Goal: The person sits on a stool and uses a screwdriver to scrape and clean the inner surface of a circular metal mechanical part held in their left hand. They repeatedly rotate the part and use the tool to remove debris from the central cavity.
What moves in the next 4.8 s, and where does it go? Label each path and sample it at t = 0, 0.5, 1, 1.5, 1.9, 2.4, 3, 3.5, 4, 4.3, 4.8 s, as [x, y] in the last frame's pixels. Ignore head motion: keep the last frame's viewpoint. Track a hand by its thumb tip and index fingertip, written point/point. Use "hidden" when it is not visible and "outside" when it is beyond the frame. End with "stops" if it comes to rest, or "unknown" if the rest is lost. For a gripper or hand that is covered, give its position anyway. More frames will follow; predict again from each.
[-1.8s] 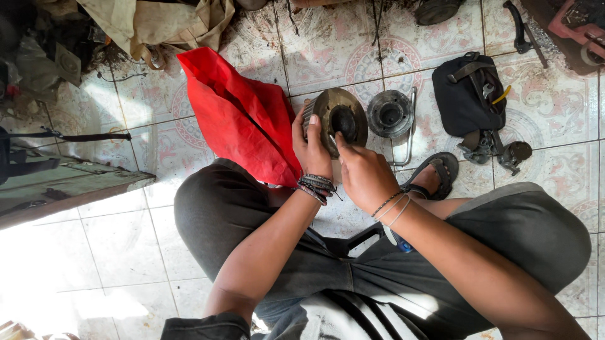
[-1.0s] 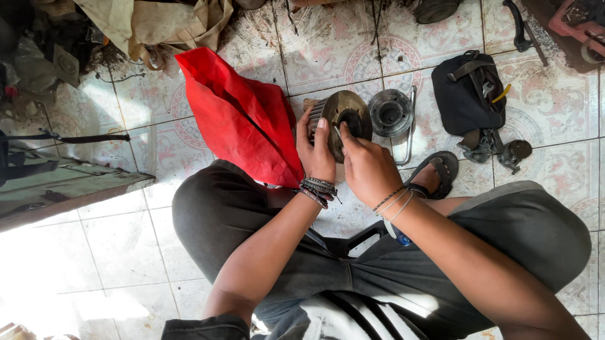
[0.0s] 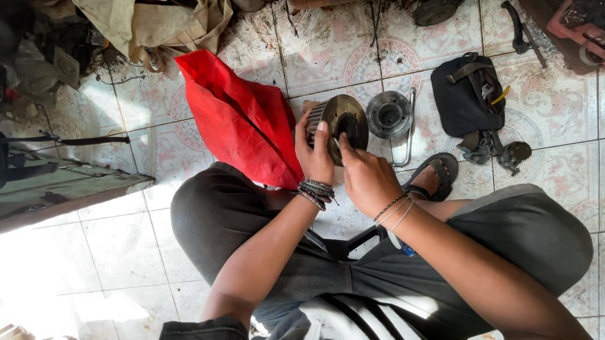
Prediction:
round finned metal part: [339, 127] [353, 139] [352, 138] [356, 143] [358, 147] [363, 151] [365, 154] [368, 159] [368, 159] [365, 155] [364, 155]
screwdriver with white and blue handle: [397, 240] [459, 115] [471, 123] [463, 117] [459, 112] [470, 113] [475, 109] [457, 110] [461, 110] [464, 108] [466, 107]
left hand: [323, 121]/[311, 108] [323, 117]/[333, 98] [319, 117]/[330, 99] [325, 121]/[336, 105] [334, 123]/[345, 107] [339, 127]/[352, 114] [341, 127]/[352, 116] [349, 131]/[360, 120] [347, 130]/[359, 120] [342, 126]/[355, 117] [341, 127]/[354, 117]
right hand: [349, 163]/[339, 134] [400, 117]/[388, 105] [400, 121]/[396, 113] [394, 121]/[387, 110] [392, 121]/[387, 115] [402, 126]/[409, 121] [403, 124]/[414, 121] [391, 130]/[399, 127] [392, 132]/[403, 128] [394, 128]/[404, 125] [397, 128]/[407, 125]

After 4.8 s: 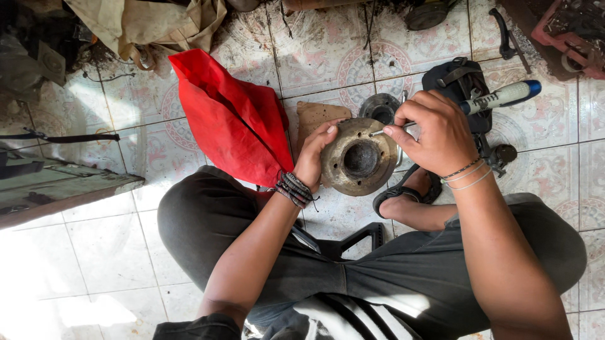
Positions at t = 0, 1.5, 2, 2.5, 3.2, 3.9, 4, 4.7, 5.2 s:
round finned metal part: [359, 156] [359, 172] [358, 169] [362, 169] [353, 148] [347, 134] [346, 135] [353, 143] [352, 147]
screwdriver with white and blue handle: [458, 110] [450, 107] [437, 114] [442, 112] [463, 113] [457, 128] [456, 126] [449, 124] [457, 117]
left hand: [337, 129]/[349, 118] [352, 142]/[363, 135] [350, 139]/[362, 131] [355, 139]/[364, 131] [327, 119]/[341, 109] [311, 117]/[321, 102] [309, 117]/[319, 102] [320, 124]/[331, 108] [323, 126]/[334, 109]
right hand: [392, 130]/[401, 127] [382, 146]/[392, 141] [372, 144]/[381, 143] [373, 140]/[382, 140] [394, 127]/[405, 125] [386, 118]/[399, 120] [386, 119]/[398, 121] [379, 118]/[392, 121] [383, 121]/[397, 121]

